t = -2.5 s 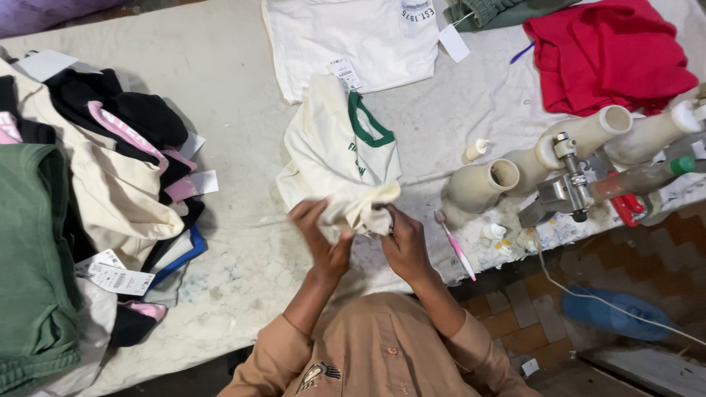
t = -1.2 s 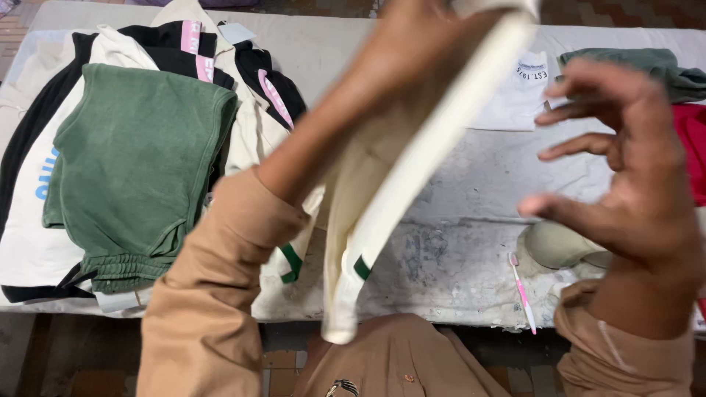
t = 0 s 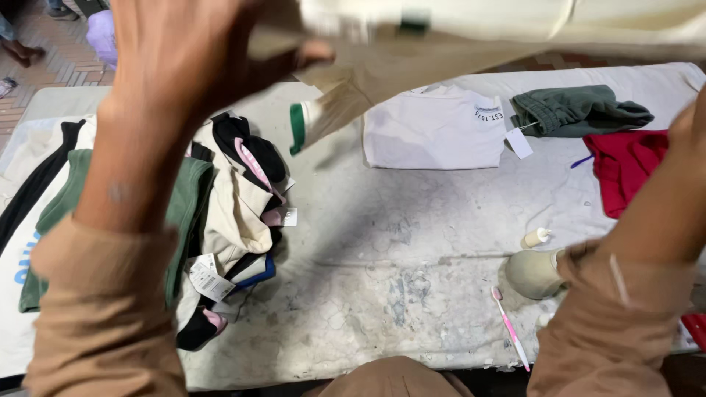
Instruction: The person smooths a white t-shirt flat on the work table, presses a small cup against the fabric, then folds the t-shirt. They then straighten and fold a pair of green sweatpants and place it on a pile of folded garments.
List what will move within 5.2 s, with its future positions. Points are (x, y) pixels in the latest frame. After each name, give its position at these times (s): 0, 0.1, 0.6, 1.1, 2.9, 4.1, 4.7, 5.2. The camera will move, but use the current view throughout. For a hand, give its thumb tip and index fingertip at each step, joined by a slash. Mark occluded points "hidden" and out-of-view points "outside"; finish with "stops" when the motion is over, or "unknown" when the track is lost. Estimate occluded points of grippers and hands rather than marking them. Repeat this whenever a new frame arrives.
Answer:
white t-shirt with green trim: (441, 44) (437, 122) (397, 231) (394, 220) (402, 114) (397, 265) (398, 259) (394, 257)
left hand: (280, 56)/(268, 58) (296, 143)/(290, 145) (324, 320)/(303, 298) (348, 287)/(328, 276) (192, 98)/(205, 75) (323, 203)/(307, 196) (343, 217)/(345, 207) (354, 220)/(341, 205)
right hand: (638, 80)/(653, 62) (618, 162)/(631, 147) (444, 349)/(446, 331) (388, 294)/(384, 287) (630, 101)/(636, 86) (465, 196)/(467, 206) (467, 192)/(463, 191) (483, 177)/(488, 176)

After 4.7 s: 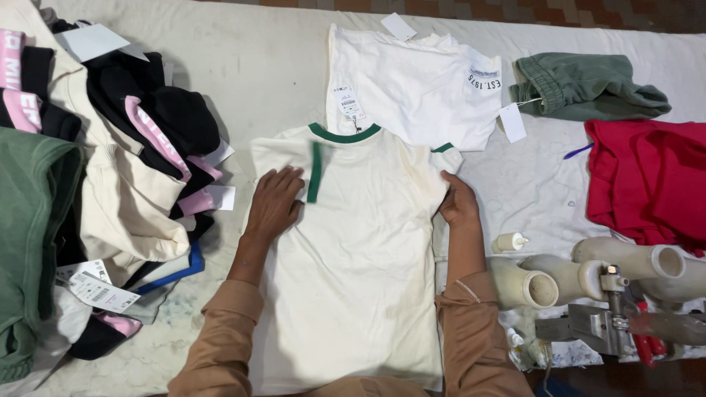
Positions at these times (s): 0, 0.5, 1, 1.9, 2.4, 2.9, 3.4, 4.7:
metal spray gun with white bottle: (604, 307) (604, 307) (604, 307) (604, 307) (604, 307) (603, 305) (544, 359) (497, 359)
left hand: (293, 195)/(296, 184) (306, 200)/(292, 179) (396, 164)/(397, 143) (419, 198)/(400, 158) (405, 260)/(399, 241) (345, 252)/(339, 239) stops
right hand: (443, 171)/(439, 167) (464, 156)/(470, 153) (474, 176)/(499, 172) (454, 203)/(479, 180) (570, 331)/(621, 332) (554, 296)/(578, 299) (505, 362)/(533, 350) (478, 373)/(504, 354)

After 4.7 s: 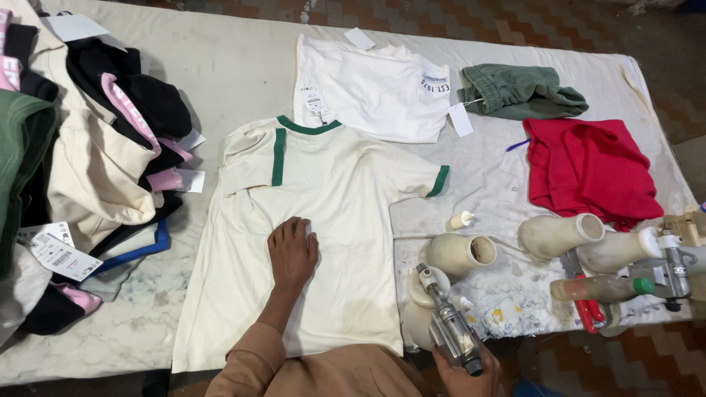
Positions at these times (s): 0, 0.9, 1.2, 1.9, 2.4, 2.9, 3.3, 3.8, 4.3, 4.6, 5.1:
white t-shirt with green trim: (314, 232) (314, 232) (314, 232) (314, 232) (300, 236) (302, 238) (302, 240) (307, 248) (309, 186) (313, 166) (317, 177)
metal spray gun with white bottle: (443, 314) (441, 321) (458, 323) (535, 295) (533, 277) (542, 275) stops
left hand: (312, 235)/(306, 222) (312, 235)/(306, 222) (312, 234)/(306, 221) (310, 235)/(306, 221) (427, 186)/(427, 177) (300, 169)/(292, 164) (211, 330)/(205, 331) (207, 353)/(211, 360) (199, 133)/(212, 138) (240, 151)/(218, 146) (225, 213)/(218, 220)
right hand: (435, 346)/(459, 326) (432, 352)/(453, 334) (444, 353)/(459, 339) (504, 304)/(519, 305) (500, 286)/(516, 295) (460, 323)/(482, 323) (401, 323)/(410, 332) (410, 350)/(411, 362) (432, 162)/(427, 168) (393, 167)/(401, 170) (395, 223)/(399, 233)

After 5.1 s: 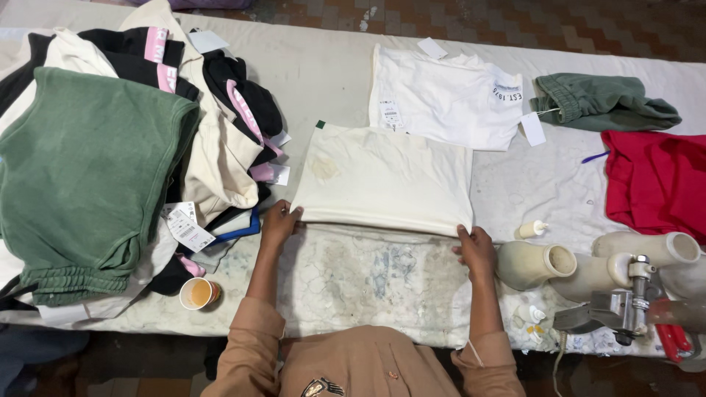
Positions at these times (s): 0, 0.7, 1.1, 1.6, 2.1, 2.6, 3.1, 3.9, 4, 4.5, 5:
white t-shirt with green trim: (386, 179) (386, 204) (398, 219) (475, 39) (446, 91) stops
green sweatpants: (90, 176) (90, 176) (90, 176) (90, 176) (90, 176) (90, 176) (90, 176) (76, 167) (74, 165) (184, 129) (401, 150)
left hand: (302, 207)/(295, 212) (300, 236)/(301, 227) (287, 156)/(296, 156) outside (386, 152)/(384, 146) (349, 284)/(350, 275) (168, 207)/(129, 181) (140, 132)/(131, 121) (158, 142)/(152, 129) (115, 233)/(93, 198) (221, 204)/(238, 164)
right hand: (459, 228)/(462, 238) (458, 261)/(459, 249) (541, 193)/(542, 189) (611, 25)/(611, 26) (503, 156)/(509, 147) (400, 254)/(399, 247) (358, 245)/(356, 238) (250, 169)/(247, 166) (222, 124)/(211, 131) (247, 57)/(249, 34) (516, 131)/(522, 98)

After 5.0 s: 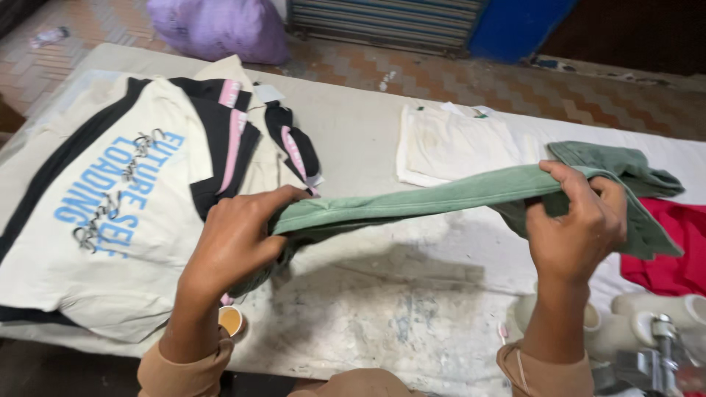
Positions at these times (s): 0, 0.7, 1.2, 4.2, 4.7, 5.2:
green sweatpants: (441, 201) (414, 249) (403, 264) (464, 252) (407, 250) (402, 239)
left hand: (281, 235)/(300, 202) (333, 292)/(311, 286) (292, 293)/(262, 283) (382, 130)/(392, 133) (398, 194)/(399, 184) (425, 338)/(426, 310)
right hand: (540, 192)/(545, 166) (488, 249)/(531, 256) (530, 239)/(552, 236) outside/(477, 370) (458, 322)/(458, 307) (486, 242)/(486, 235)

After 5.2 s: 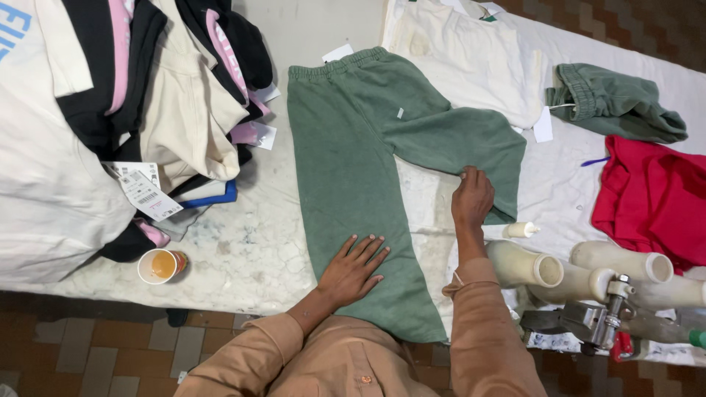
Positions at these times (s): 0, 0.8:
green sweatpants: (370, 165) (374, 182)
left hand: (382, 277)/(386, 249) (312, 309)/(314, 296)
right hand: (462, 177)/(464, 170) (382, 242)/(381, 227)

